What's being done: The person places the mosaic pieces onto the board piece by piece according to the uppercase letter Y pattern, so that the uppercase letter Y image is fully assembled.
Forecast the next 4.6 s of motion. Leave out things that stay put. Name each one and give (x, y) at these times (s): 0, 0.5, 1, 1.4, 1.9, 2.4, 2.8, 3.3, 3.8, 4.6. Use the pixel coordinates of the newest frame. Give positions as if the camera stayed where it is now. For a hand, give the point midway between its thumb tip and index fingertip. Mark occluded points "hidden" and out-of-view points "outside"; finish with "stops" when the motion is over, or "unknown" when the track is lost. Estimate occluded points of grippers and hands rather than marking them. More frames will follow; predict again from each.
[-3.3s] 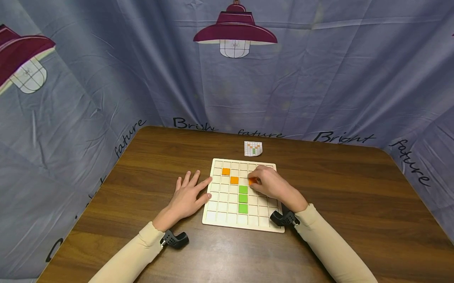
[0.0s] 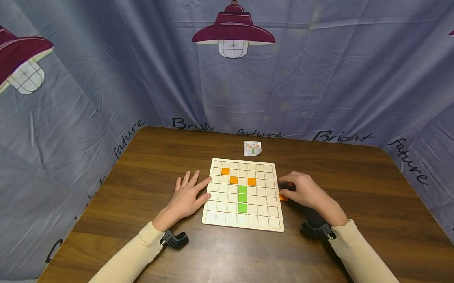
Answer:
orange square mosaic tile: (284, 197) (283, 194) (283, 192) (282, 190) (283, 190) (283, 190) (283, 189) (277, 184) (267, 177) (260, 174)
right hand: (285, 186) (285, 193) (285, 191) (285, 191) (285, 191) (286, 190) (285, 189) (278, 185) (269, 178) (262, 174)

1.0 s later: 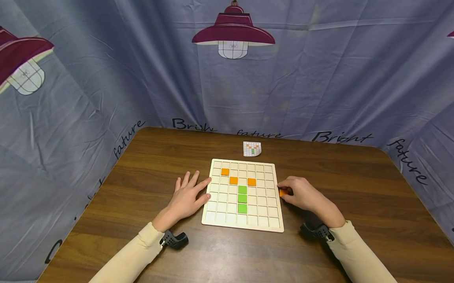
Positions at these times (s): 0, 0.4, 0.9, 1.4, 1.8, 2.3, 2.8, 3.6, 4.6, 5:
orange square mosaic tile: (282, 193) (282, 191) (283, 191) (283, 190) (283, 190) (276, 185) (267, 177) (260, 174) stops
right hand: (285, 191) (285, 191) (285, 191) (285, 191) (285, 190) (278, 185) (269, 178) (262, 175) stops

